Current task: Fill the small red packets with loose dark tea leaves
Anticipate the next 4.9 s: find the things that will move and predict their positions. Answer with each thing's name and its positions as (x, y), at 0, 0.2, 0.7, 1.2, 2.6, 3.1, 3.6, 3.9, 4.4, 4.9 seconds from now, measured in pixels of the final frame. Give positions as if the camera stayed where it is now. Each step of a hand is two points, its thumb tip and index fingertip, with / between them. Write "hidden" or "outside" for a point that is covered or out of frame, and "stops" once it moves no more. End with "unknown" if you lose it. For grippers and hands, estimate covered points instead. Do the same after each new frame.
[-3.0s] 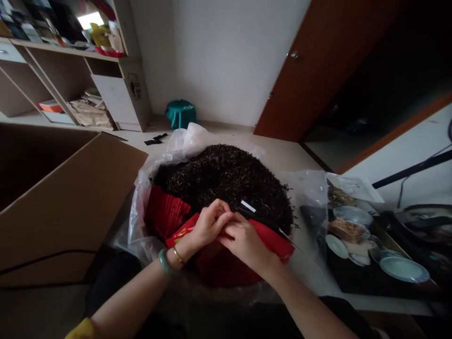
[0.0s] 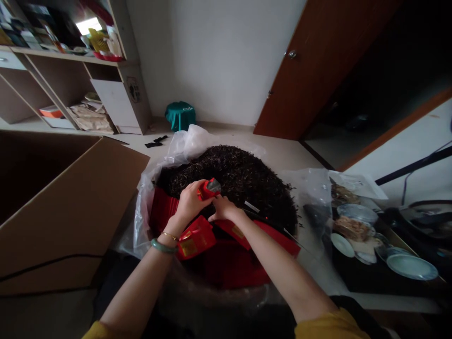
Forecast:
small red tea packet: (208, 190) (207, 189) (210, 192) (211, 194) (212, 197) (211, 198) (210, 199) (212, 198) stops
left hand: (210, 197)/(207, 182) (209, 195)/(206, 182) (211, 199)/(209, 184) (214, 201)/(212, 186) (217, 204)/(212, 186) (214, 202)/(211, 187) stops
right hand: (209, 222)/(206, 201) (211, 228)/(203, 210) (219, 220)/(212, 215) (225, 191)/(220, 185) (217, 189)/(211, 182) (224, 207)/(219, 201) (216, 214)/(215, 208) (216, 206)/(215, 200) (226, 191)/(223, 187) (214, 204)/(211, 200)

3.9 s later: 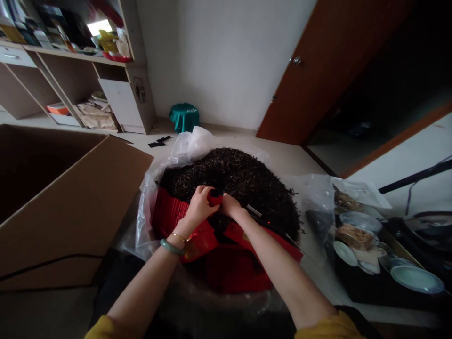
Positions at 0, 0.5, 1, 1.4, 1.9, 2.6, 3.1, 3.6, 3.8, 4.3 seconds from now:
small red tea packet: (215, 200) (215, 200) (217, 202) (223, 201) (223, 205) (228, 210) (229, 209) (230, 210) (228, 210) (228, 216)
left hand: (215, 204)/(215, 189) (216, 205)/(215, 189) (216, 205)/(214, 188) (223, 205)/(223, 196) (220, 199)/(221, 198) (223, 203)/(226, 203) (227, 200)/(224, 201) (230, 203)/(227, 203) (229, 203)/(228, 203) (232, 206)/(229, 205)
right hand: (218, 208)/(217, 202) (229, 193)/(226, 189) (218, 206)/(215, 202) (225, 204)/(219, 195) (229, 203)/(224, 200) (235, 206)/(229, 206) (236, 201)/(232, 197) (233, 202)/(233, 197) (235, 205)/(233, 204) (234, 212)/(235, 210)

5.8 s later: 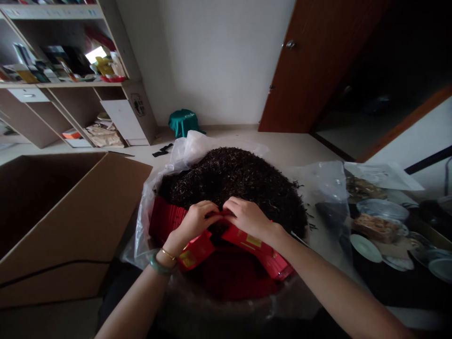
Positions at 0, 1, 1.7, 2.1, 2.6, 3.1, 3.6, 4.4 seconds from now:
small red tea packet: (220, 220) (215, 214) (211, 213) (219, 221) (219, 222) (217, 223) (218, 223) (218, 219)
black handheld heat sealer: hidden (266, 217) (259, 197) (235, 209) (232, 208) (233, 209) (232, 209) (247, 214)
left hand: (221, 215)/(220, 216) (225, 210)/(223, 207) (224, 211)/(223, 208) (232, 222)/(230, 217) (232, 223)/(230, 221) (231, 222)/(229, 218) (231, 221)/(227, 220) (221, 205)/(220, 207)
right hand: (225, 216)/(222, 211) (255, 216)/(252, 204) (250, 202)/(244, 187) (234, 218)/(223, 199) (232, 212)/(223, 204) (232, 215)/(223, 202) (232, 214)/(223, 203) (245, 216)/(238, 205)

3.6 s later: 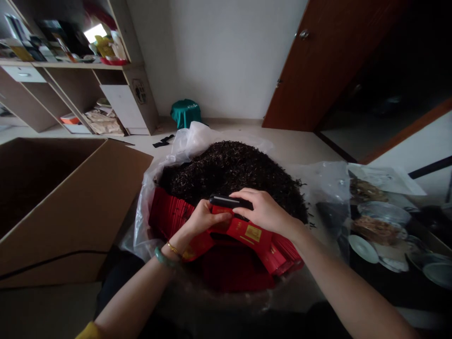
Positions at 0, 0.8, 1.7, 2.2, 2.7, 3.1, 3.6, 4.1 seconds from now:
small red tea packet: (221, 218) (221, 213) (207, 214) (202, 250) (201, 252) (196, 253) stops
small red tea packet: hidden hidden hidden (241, 217) (241, 210) (235, 214) (227, 220) (228, 213)
black handheld heat sealer: (237, 203) (250, 210) (266, 220) (257, 215) stops
left hand: (233, 216)/(229, 215) (224, 199)/(222, 201) (207, 185)/(210, 183) (216, 237)/(227, 234) (215, 223)/(218, 223) (218, 215)/(214, 199) (224, 213)/(225, 199) (220, 210)/(225, 202)
right hand: (234, 208)/(226, 197) (246, 212)/(239, 200) (243, 236)/(237, 202) (251, 215)/(239, 212) (246, 205)/(237, 192) (242, 204)/(235, 189) (238, 208)/(231, 199) (238, 207)/(238, 216)

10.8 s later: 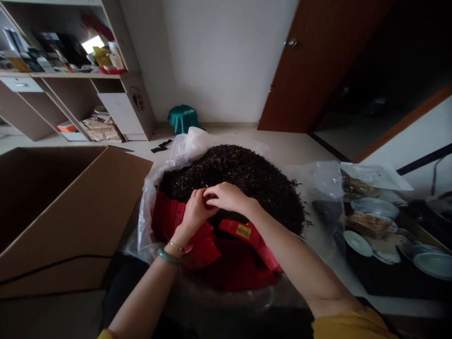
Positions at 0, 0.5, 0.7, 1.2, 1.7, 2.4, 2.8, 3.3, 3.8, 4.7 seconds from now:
small red tea packet: (210, 202) (210, 203) (210, 203) (210, 204) (211, 202) (213, 202) (216, 203) (222, 205) (226, 209) (225, 217)
left hand: (214, 206)/(210, 194) (215, 207)/(209, 193) (216, 208)/(210, 196) (217, 208)/(211, 197) (215, 207)/(208, 194) (216, 204)/(212, 198) (218, 203)/(210, 196) (223, 204)/(215, 201) (224, 206)/(218, 207) (231, 210)/(231, 200)
right hand: (209, 203)/(203, 198) (212, 200)/(210, 206) (216, 199)/(211, 206) (214, 197)/(212, 199) (207, 196)/(208, 199) (219, 194)/(210, 191) (220, 199)/(218, 185) (228, 200)/(232, 194) (232, 204)/(233, 205) (228, 205)/(227, 206)

